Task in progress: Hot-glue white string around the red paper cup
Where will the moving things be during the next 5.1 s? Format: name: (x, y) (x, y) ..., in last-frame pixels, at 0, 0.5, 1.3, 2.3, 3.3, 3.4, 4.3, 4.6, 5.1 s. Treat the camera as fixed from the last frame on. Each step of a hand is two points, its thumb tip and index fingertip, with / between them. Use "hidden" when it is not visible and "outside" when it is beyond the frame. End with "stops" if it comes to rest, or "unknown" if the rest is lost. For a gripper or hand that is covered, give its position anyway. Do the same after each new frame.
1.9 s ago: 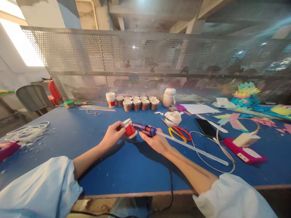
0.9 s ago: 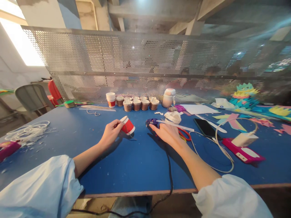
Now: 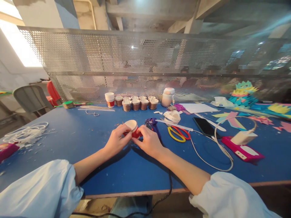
red paper cup: (132, 128) (133, 131) (133, 135) (133, 134) (133, 132) (133, 131) (133, 133) stops
right hand: (132, 137)/(136, 136) (136, 133)/(136, 135) (138, 132)/(138, 135) (139, 131)/(139, 133) (138, 132)/(138, 132) (137, 131)/(137, 132) (136, 134)/(137, 134) (138, 133)/(138, 136) (139, 133)/(140, 136)

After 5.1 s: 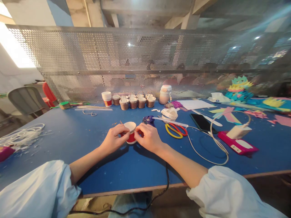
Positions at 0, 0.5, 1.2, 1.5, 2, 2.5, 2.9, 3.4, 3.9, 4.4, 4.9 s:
red paper cup: (130, 133) (128, 127) (123, 124) (124, 124) (126, 125) (125, 125) (125, 126) (125, 126) stops
purple hot glue gun: (149, 121) (149, 121) (149, 121) (149, 123) (149, 121) (143, 125) (141, 127) (141, 126) (140, 127) (142, 126) (144, 124)
short white string: (132, 131) (129, 124) (120, 120) (120, 120) (123, 121) stops
left hand: (129, 133)/(129, 137) (126, 126)/(126, 131) (121, 121)/(120, 127) (120, 123)/(120, 126) (123, 125)/(122, 127) stops
right hand: (136, 131)/(137, 134) (134, 133)/(135, 136) (146, 130)/(148, 131) (153, 132)/(163, 136) (146, 123)/(148, 127) (137, 129)/(139, 134) (136, 130)/(139, 136) (137, 130)/(139, 134) (136, 131)/(139, 135) (137, 130)/(138, 136) (138, 127)/(137, 131)

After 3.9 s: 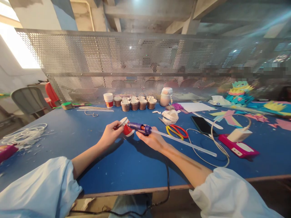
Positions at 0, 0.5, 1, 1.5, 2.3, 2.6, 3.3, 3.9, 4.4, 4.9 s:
red paper cup: (127, 128) (128, 128) (128, 128) (128, 128) (128, 128) (127, 126) (123, 124) (123, 120) (118, 119) (118, 122)
purple hot glue gun: (142, 128) (144, 128) (145, 126) (145, 126) (148, 123) (148, 122) (150, 127) stops
short white string: (124, 124) (125, 123) (125, 124) (125, 123) (125, 123) (124, 122) (121, 120) (124, 116) (118, 117) (119, 118)
left hand: (125, 127)/(123, 130) (125, 127)/(124, 130) (125, 128)/(123, 130) (124, 127)/(123, 130) (124, 126)/(122, 130) (123, 126)/(124, 128) (120, 122)/(121, 124) (121, 118)/(122, 121) (117, 117)/(118, 118) (117, 120)/(119, 119)
right hand: (137, 132)/(140, 136) (138, 131)/(139, 137) (139, 129)/(138, 133) (139, 129)/(137, 133) (142, 125)/(144, 132) (145, 122)/(146, 125) (141, 133)/(153, 140) (130, 111)/(127, 113) (118, 122)/(119, 118) (121, 120)/(120, 121)

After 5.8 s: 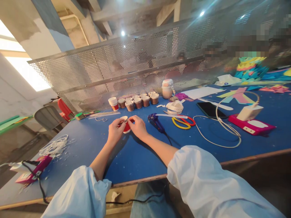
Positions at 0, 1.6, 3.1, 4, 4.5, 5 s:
red paper cup: (126, 125) (125, 124) (124, 123) (130, 126) (134, 126) (139, 128)
short white string: (126, 121) (124, 121) (124, 120) (129, 123) (132, 123) (136, 125)
left hand: (124, 123)/(125, 121) (123, 122)/(124, 122) (123, 122)/(124, 123) (128, 122)/(128, 124) (132, 124)/(132, 126) (136, 126)/(137, 128)
right hand: (128, 121)/(128, 122) (133, 117)/(131, 118) (121, 157)/(116, 148) unknown

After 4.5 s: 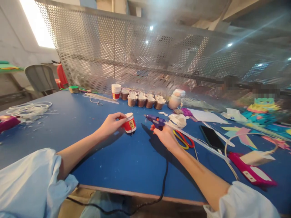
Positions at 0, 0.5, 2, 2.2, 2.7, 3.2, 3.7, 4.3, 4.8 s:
red paper cup: (130, 123) (134, 127) (135, 131) stops
purple hot glue gun: (157, 122) (157, 134) (156, 136) (156, 135) (157, 135) (158, 134) (157, 137) (158, 133) (154, 138)
short white string: (129, 119) (133, 123) (134, 127) stops
left hand: (128, 120)/(128, 121) (132, 124)/(132, 126) (133, 126)/(132, 129) (133, 126)/(132, 129) (132, 127)/(131, 129) (132, 128)/(134, 130) (132, 128)/(136, 129) stops
right hand: (154, 129)/(152, 126) (150, 139)/(153, 142) (149, 139)/(152, 144) (149, 140)/(152, 144) (150, 138)/(152, 143) (151, 137)/(153, 143) (149, 140)/(151, 144) (151, 136)/(158, 147) (147, 140)/(151, 146)

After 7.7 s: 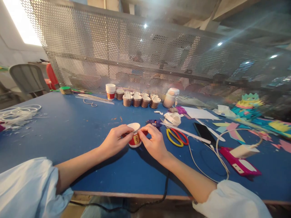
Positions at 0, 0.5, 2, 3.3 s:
short white string: (136, 131) (136, 132) (136, 133) (131, 125)
left hand: (133, 133)/(135, 136) (133, 133)/(134, 136) (135, 135)/(135, 138) (130, 126)/(129, 129)
right hand: (140, 131)/(140, 135) (141, 130)/(141, 134) (140, 132)/(140, 135) (147, 128)/(150, 136)

